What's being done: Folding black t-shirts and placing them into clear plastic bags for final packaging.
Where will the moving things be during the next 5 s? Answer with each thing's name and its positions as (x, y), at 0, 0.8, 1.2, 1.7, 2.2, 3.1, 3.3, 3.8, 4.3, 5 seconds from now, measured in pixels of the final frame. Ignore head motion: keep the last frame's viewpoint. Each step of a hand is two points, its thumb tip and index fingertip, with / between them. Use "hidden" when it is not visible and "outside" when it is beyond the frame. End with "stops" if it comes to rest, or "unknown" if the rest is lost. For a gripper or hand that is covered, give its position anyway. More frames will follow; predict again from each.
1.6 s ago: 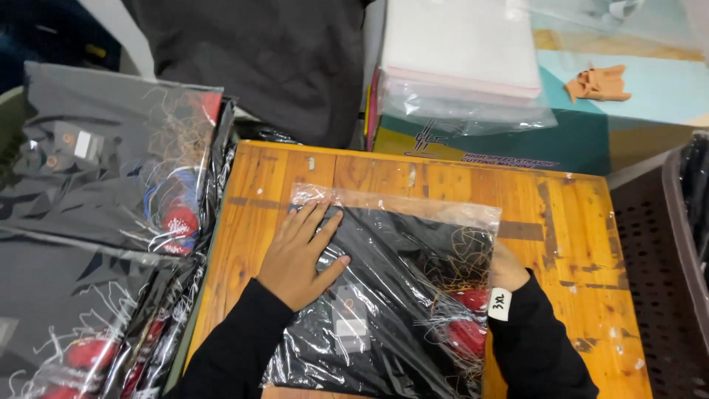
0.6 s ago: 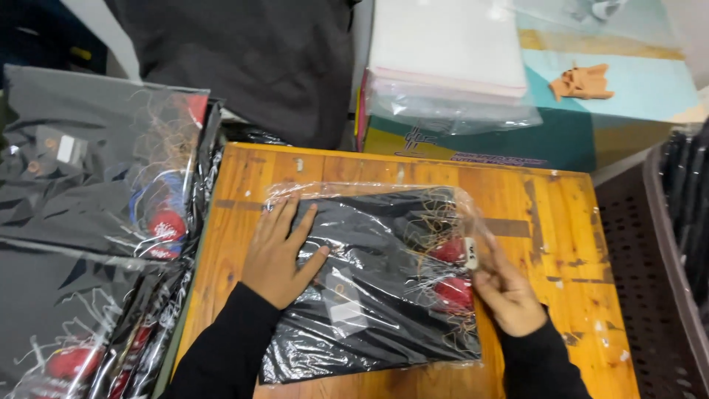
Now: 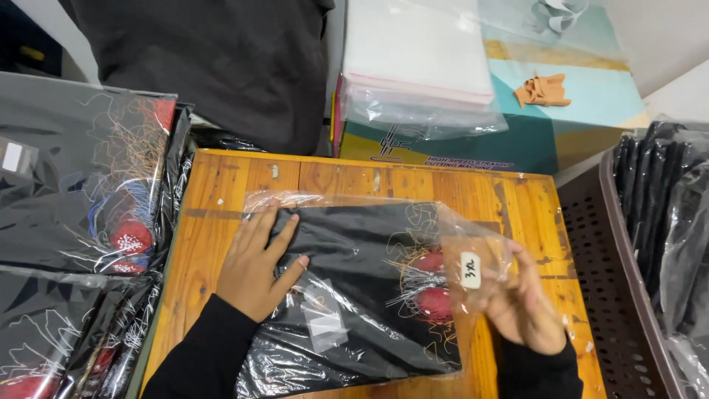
black t-shirt with red print: (354, 294) (354, 297) (357, 296) (432, 282) (500, 288) (488, 286) stops
clear plastic bag with 3XL sticker: (371, 290) (373, 293) (368, 292) (370, 293) (370, 294) (306, 346) (328, 371) (310, 362) outside outside
left hand: (304, 260)/(296, 215) (303, 258)/(295, 212) (299, 257)/(291, 211) (309, 264)/(285, 213) (323, 307)/(310, 236) (202, 385)/(217, 354) (271, 379)/(291, 359) outside/(267, 339) outside outside
right hand: (521, 289)/(506, 246) (583, 308)/(592, 280) (428, 279)/(454, 263) (527, 281)/(524, 274) (524, 309)/(548, 268) (436, 273)/(433, 253) (361, 328)/(348, 301) (327, 363)/(317, 337) unknown

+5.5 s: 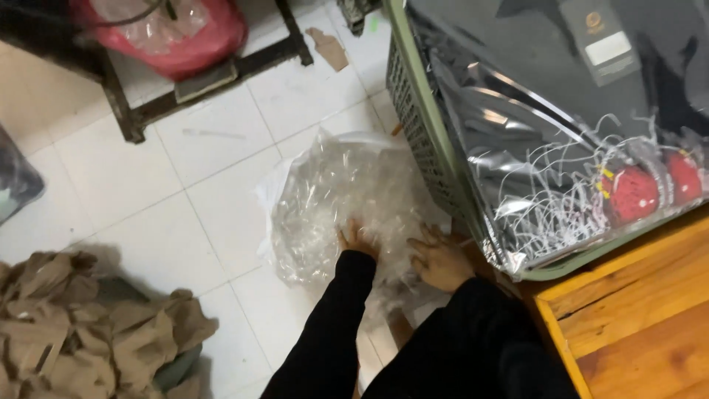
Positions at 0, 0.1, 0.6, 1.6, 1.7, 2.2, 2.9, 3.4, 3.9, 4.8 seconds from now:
left hand: (380, 245)/(375, 232) (375, 242)/(373, 231) (377, 229)/(372, 219) (621, 386)/(595, 360) outside outside outside outside outside outside
right hand: (412, 260)/(408, 244) (409, 278)/(407, 252) (402, 310)/(410, 309) outside outside outside outside outside outside outside

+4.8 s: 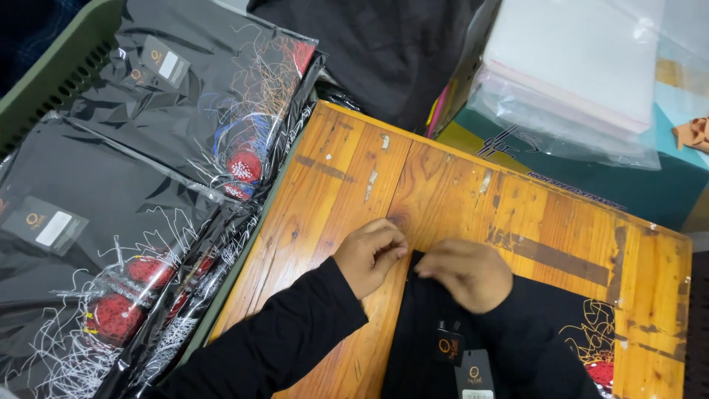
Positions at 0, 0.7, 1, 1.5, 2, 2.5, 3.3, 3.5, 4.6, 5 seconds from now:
left hand: (406, 247)/(406, 249) (404, 246)/(404, 247) (400, 247)/(403, 251) (402, 245)/(403, 251) (402, 248)/(402, 251) (407, 278)/(404, 272) (424, 301)/(423, 302) (424, 301)/(424, 302) (419, 282)/(419, 282) (410, 260)/(408, 253)
right hand: (423, 267)/(417, 271) (419, 265)/(407, 269) (412, 278)/(399, 275) (418, 270)/(407, 276) (423, 270)/(400, 271) (418, 272)/(415, 261) (434, 310)/(430, 285) (436, 307)/(433, 289) (472, 246)/(474, 244) (465, 252)/(456, 255)

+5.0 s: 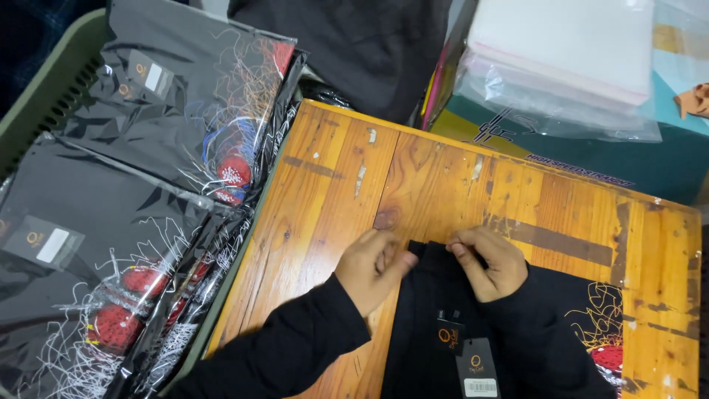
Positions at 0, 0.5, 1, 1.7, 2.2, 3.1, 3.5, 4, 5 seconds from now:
black t-shirt with red print: (502, 338) (501, 338) (499, 341) (500, 351) (481, 352) (456, 353) (447, 349) stops
left hand: (401, 253)/(400, 246) (402, 243)/(402, 250) (445, 318)/(459, 257) (441, 252)/(430, 247) (426, 235)/(421, 230) (477, 324)/(475, 264) (476, 320)/(460, 253) (477, 349)/(475, 277) outside/(516, 355)
right hand: (455, 242)/(447, 245) (452, 244)/(448, 245) (532, 256)/(491, 236) outside outside (487, 360)/(510, 311) (556, 342)/(580, 304) (588, 337)/(634, 309) outside

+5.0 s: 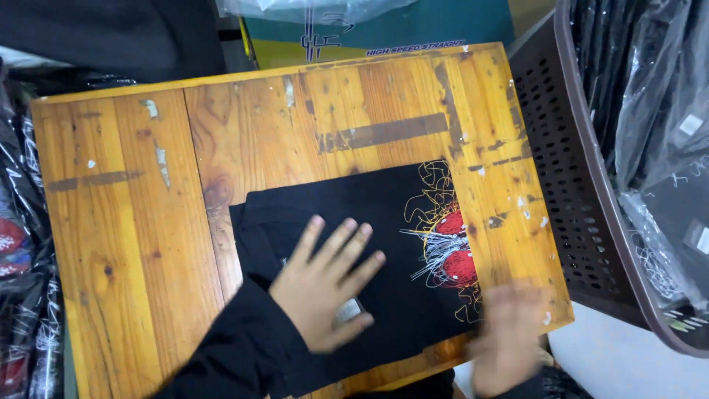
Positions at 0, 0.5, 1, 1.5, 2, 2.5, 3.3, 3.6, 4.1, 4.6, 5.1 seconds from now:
black t-shirt with red print: (357, 275) (352, 276) (352, 277) (354, 271) (362, 245) (356, 240) (369, 222) stops
left hand: (375, 323)/(385, 257) (394, 336)/(403, 279) (395, 338)/(387, 271) (375, 271)/(344, 208) (362, 255)/(323, 192) (363, 245)/(322, 187) outside outside outside outside (288, 18)/(288, 18)
right hand: (478, 358)/(488, 310) (486, 355)/(488, 314) (417, 364)/(411, 314) (387, 274)/(379, 202) (370, 90)/(370, 62) (357, 4)/(367, 16) outside outside outside outside (355, 61)/(334, 39)

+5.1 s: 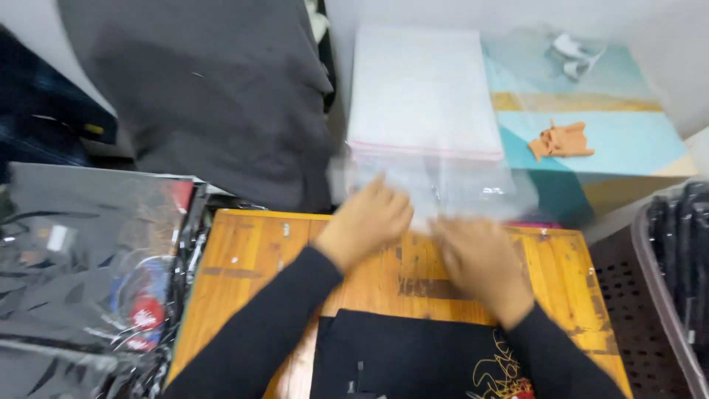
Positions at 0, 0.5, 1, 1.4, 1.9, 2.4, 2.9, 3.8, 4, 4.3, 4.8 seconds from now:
plain clear plastic bag: (432, 199) outside outside outside outside outside (331, 349) (343, 337) (329, 338) (321, 335) (270, 356)
left hand: (400, 214)/(400, 214) outside outside/(279, 366) outside outside (163, 367)/(153, 333) (265, 246)/(242, 195) (248, 307)/(243, 263) (233, 280)/(216, 230) (347, 369)/(353, 350) outside/(377, 350)
right hand: (445, 246)/(430, 228) outside/(498, 365) outside/(490, 381) (459, 386)/(469, 330) (422, 358)/(416, 344) (427, 398)/(427, 383) outside/(484, 396) outside/(465, 366) outside/(443, 379) outside outside

